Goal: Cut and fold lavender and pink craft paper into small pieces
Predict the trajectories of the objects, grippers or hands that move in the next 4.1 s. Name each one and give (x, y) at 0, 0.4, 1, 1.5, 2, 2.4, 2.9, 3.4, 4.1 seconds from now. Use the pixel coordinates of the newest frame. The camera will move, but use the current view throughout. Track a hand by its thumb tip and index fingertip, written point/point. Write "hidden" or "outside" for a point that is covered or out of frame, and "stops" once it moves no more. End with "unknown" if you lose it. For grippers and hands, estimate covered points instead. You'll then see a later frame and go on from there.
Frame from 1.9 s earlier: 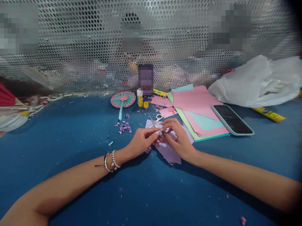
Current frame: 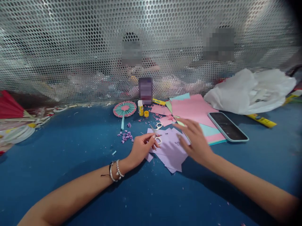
smartphone in light blue case: (228, 127) (228, 127) (226, 125) (223, 124) stops
left hand: (156, 136)/(160, 135) (159, 140)/(163, 140) stops
right hand: (181, 136)/(174, 125) (219, 126)/(236, 115) (223, 124)/(236, 109) (247, 118)/(244, 117) (237, 121)/(230, 117) (231, 124)/(225, 118) (234, 123)/(227, 119) (232, 124)/(222, 122) (230, 131)/(231, 114)

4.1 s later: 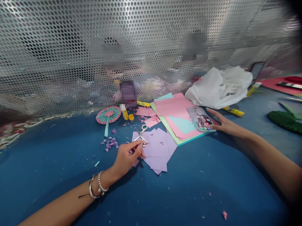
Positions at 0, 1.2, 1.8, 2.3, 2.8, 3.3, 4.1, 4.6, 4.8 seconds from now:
right hand: (208, 125)/(207, 109) (202, 126)/(200, 111) (202, 123)/(202, 110) (209, 118)/(205, 112) (210, 118)/(202, 116) (210, 118)/(202, 115) (210, 118)/(202, 116) (214, 115)/(207, 112) (212, 114)/(210, 111)

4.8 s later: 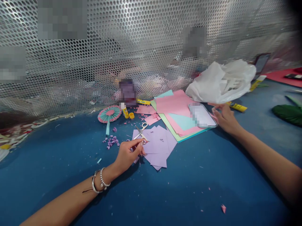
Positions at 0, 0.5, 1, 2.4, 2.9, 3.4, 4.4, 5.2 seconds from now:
smartphone in light blue case: (203, 116) (202, 115) hidden (215, 93) (257, 77) (240, 84) (232, 90) (232, 90)

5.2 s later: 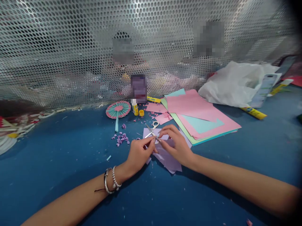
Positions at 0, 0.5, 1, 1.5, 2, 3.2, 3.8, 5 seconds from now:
left hand: (155, 141)/(159, 137) (154, 144)/(158, 138) (154, 144)/(158, 139) (155, 144)/(157, 138) (156, 144)/(159, 143) (155, 133)/(158, 137) (155, 133)/(159, 139) (157, 136)/(159, 148)
right hand: (161, 140)/(159, 138) (160, 142)/(159, 140) (162, 142)/(159, 140) (161, 140)/(159, 140) (160, 141)/(161, 141) (165, 133)/(165, 132) (163, 138)/(161, 135) (162, 140)/(161, 139)

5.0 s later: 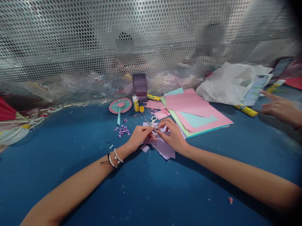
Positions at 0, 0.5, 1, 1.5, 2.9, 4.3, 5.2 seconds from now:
left hand: (154, 127)/(156, 138) (154, 127)/(156, 138) (156, 127)/(160, 131) (156, 127)/(160, 131) (157, 131)/(159, 129) (156, 130)/(157, 128) (155, 126)/(158, 126)

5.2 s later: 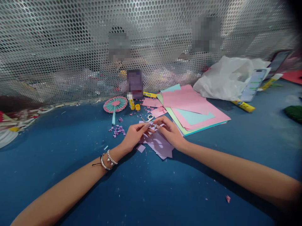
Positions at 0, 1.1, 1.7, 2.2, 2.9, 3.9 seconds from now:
small folded lavender paper piece: (152, 125) (151, 126) (149, 124) (113, 117) (98, 147) (107, 136)
left hand: (150, 125)/(154, 125) (150, 126)/(153, 131) (148, 123)/(150, 128) (110, 118)/(110, 121) unknown
right hand: (159, 127)/(154, 124) (153, 128)/(148, 124) (156, 128)/(152, 124) (157, 127)/(155, 123) (157, 129)/(154, 125) (138, 151)/(127, 147)

